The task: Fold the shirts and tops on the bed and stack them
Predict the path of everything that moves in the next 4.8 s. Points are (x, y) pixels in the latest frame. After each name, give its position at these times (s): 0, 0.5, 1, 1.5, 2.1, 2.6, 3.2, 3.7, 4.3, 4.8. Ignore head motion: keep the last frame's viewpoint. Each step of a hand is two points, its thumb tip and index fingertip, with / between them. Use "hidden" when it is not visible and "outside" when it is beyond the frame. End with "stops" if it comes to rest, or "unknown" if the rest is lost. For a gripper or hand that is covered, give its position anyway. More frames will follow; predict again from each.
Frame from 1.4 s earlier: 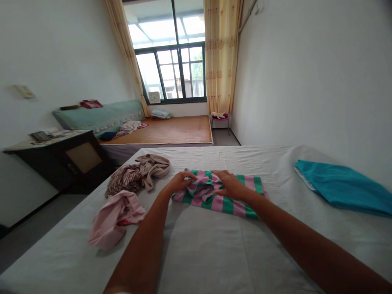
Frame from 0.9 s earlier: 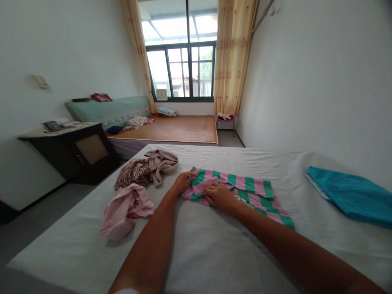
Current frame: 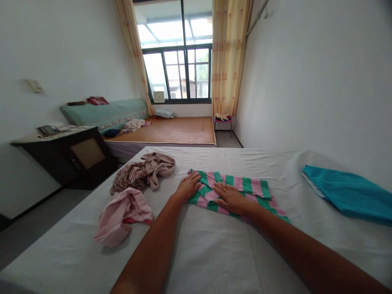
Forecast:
pink and green striped shirt: (230, 193) (235, 196) (235, 196) (235, 196) (233, 196) (231, 196) (209, 191) (204, 190) (207, 188) (206, 188)
left hand: (201, 184)/(202, 177) (201, 184)/(202, 177) (202, 185)/(205, 180) (205, 184)/(210, 182) (201, 185)/(206, 183) (200, 186)/(206, 183) (195, 175)/(199, 174) (191, 183)/(193, 173) (206, 188)/(204, 177) (197, 184)/(198, 177)
right hand: (215, 203)/(211, 188) (266, 181)/(265, 175) (267, 180)/(261, 177) (267, 183)/(264, 183) (261, 185)/(262, 182) (260, 185)/(259, 177) (207, 169)/(208, 162) (211, 168)/(208, 169) (218, 185)/(215, 178) (207, 204)/(204, 205)

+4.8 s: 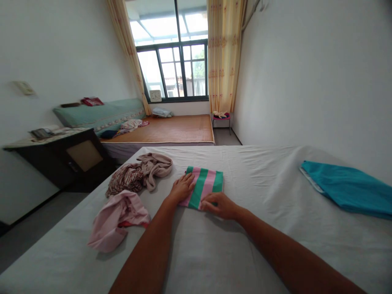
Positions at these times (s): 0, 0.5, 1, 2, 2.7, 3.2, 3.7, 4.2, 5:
pink and green striped shirt: (203, 188) (198, 190) (245, 184) (362, 179) (379, 201) stops
beige buttoned top: (156, 167) (156, 167) (156, 167) (156, 167) (156, 167) (156, 167) (156, 167) (172, 173) (214, 194)
left hand: (194, 184)/(195, 177) (194, 182)/(196, 177) (184, 177)/(187, 174) (189, 181)/(192, 177) (183, 182)/(188, 177) (162, 178)/(163, 171) (190, 174)/(188, 162) (179, 174)/(179, 164) (254, 217)/(257, 218)
right hand: (205, 205)/(201, 206) (211, 182)/(212, 179) (252, 175)/(249, 169) (352, 190)/(359, 191) (233, 202)/(228, 203) (238, 201)/(232, 203) (242, 201)/(237, 202) (242, 201)/(237, 203) (243, 203)/(237, 187)

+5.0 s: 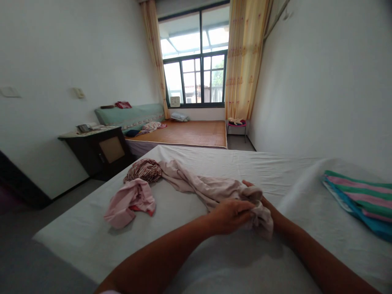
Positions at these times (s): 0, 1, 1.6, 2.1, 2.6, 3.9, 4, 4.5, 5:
beige buttoned top: (217, 192) (235, 189) (241, 206) (247, 207) (246, 209) (243, 201) (241, 201) (236, 198) (240, 201)
left hand: (256, 218)/(260, 220) (201, 188)/(209, 179) (202, 198)/(212, 198) (215, 228)/(206, 226) (208, 199)/(209, 200) (194, 149)/(193, 147) (198, 156)/(195, 153) (177, 189)/(184, 183) (171, 184)/(176, 176)
right hand: (247, 206)/(242, 190) (267, 217)/(264, 224) (269, 192)/(271, 181) unknown

